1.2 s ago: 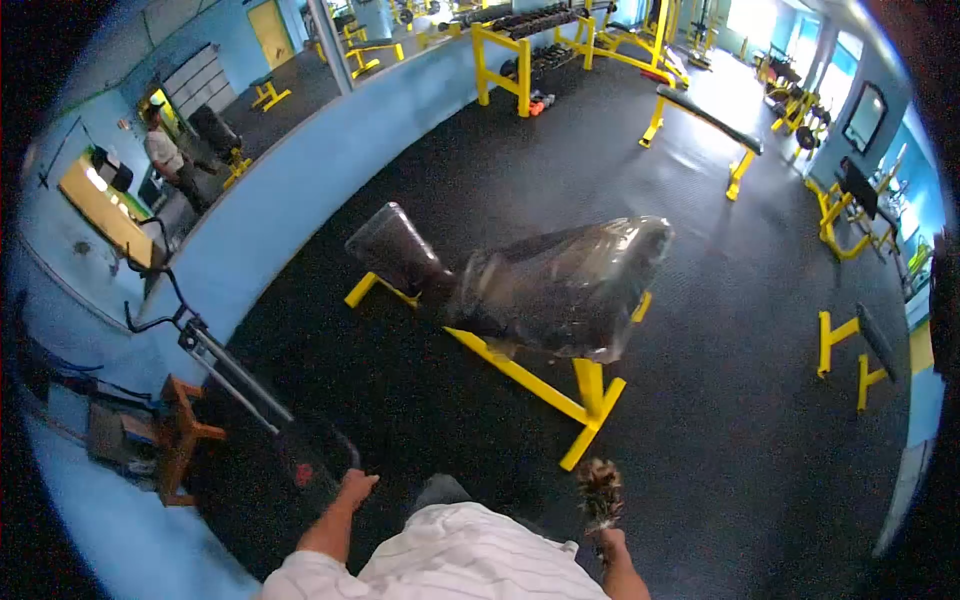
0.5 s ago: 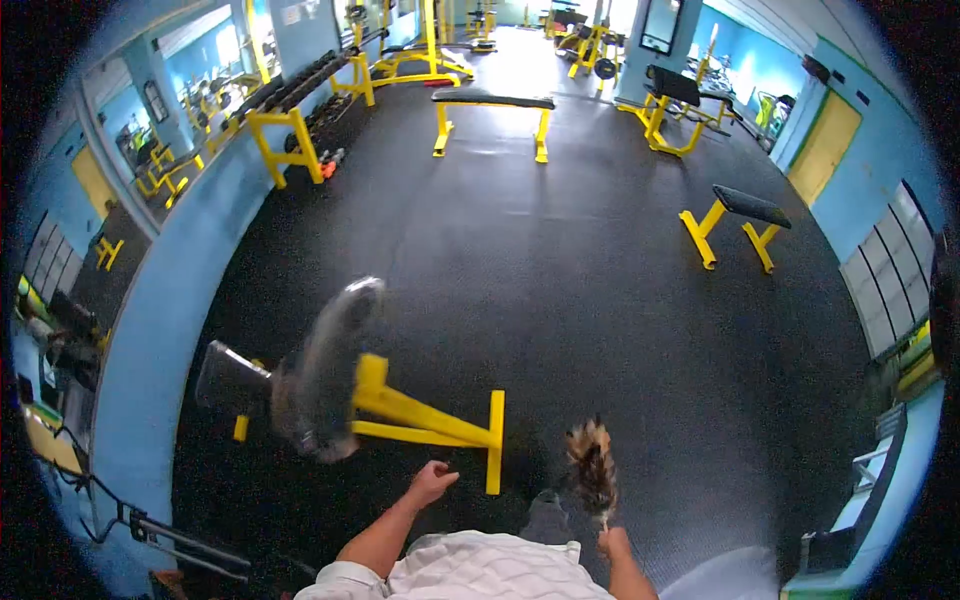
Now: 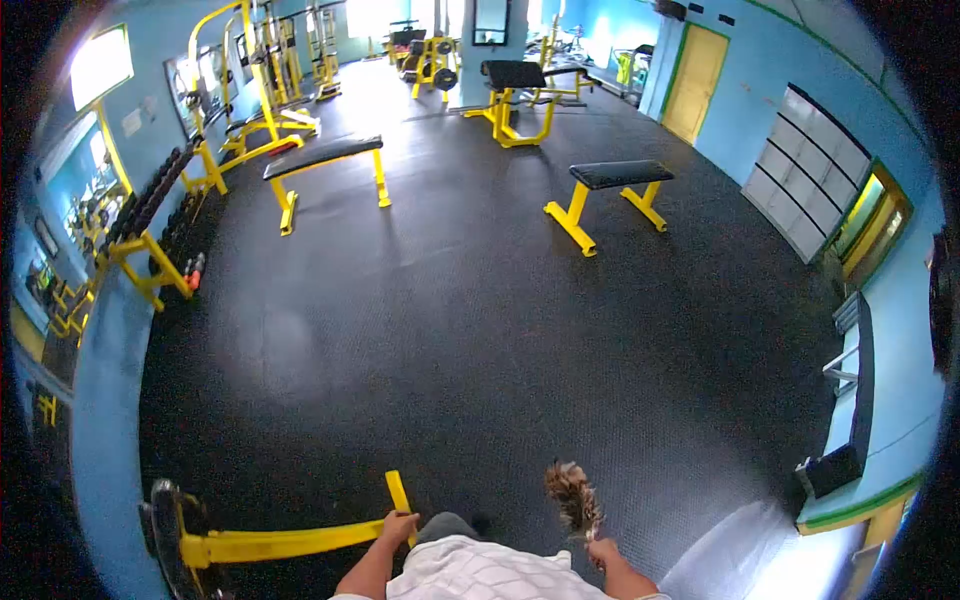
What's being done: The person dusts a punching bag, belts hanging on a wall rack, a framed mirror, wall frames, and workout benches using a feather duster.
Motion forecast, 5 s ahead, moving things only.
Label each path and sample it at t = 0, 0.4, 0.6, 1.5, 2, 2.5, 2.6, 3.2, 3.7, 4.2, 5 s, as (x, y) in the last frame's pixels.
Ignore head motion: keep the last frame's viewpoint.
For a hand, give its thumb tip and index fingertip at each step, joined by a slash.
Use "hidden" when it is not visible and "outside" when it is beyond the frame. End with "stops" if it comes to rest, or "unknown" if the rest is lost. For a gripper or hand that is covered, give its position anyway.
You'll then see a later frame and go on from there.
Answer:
brown feather duster: (576, 502) (517, 386) (505, 345) (502, 199) (491, 155) (468, 126) (463, 121) (429, 108) (409, 90) (395, 83) (376, 70)
left hand: (418, 519)/(413, 519) (441, 407)/(430, 411) (468, 349)/(462, 351) (504, 211)/(506, 206) (499, 164)/(496, 162) (476, 128)/(470, 128) (470, 123)/(463, 124) (434, 107)/(431, 107) (399, 80)/(389, 87) (379, 77)/(375, 79) (365, 67)/(364, 67)
right hand: (582, 547)/(587, 559) (559, 450)/(568, 457) (561, 410)/(569, 417) (617, 249)/(619, 256) (554, 181)/(559, 191) (514, 135)/(513, 137) (509, 127)/(506, 126) (467, 111)/(472, 118) (443, 101)/(447, 105) (425, 85)/(428, 87) (401, 74)/(404, 75)

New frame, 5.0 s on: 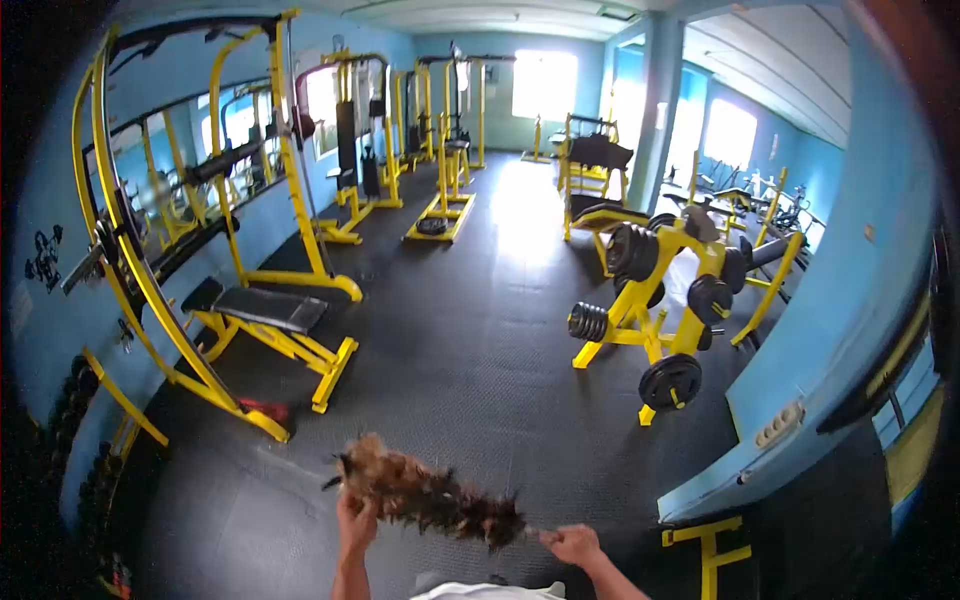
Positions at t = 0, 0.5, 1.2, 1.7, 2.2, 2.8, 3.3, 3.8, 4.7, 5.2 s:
brown feather duster: (437, 499) (442, 372) (494, 252) (506, 216) (524, 197) (513, 175) (511, 165) (503, 151) (515, 141) (515, 139)
left hand: (372, 496)/(367, 484) (395, 345)/(384, 331) (464, 239)/(460, 231) (486, 201)/(482, 196) (509, 183)/(506, 178) (500, 167)/(495, 165) (502, 154)/(498, 152) (491, 150)/(487, 148) (506, 137)/(503, 136) (507, 136)/(505, 135)
right hand: (547, 539)/(559, 540) (521, 414)/(536, 421) (546, 277)/(557, 283) (547, 240)/(554, 247) (555, 217)/(562, 222) (545, 185)/(549, 187) (534, 180)/(536, 183) (527, 154)/(529, 156) (534, 146)/(536, 148) (531, 146)/(533, 147)

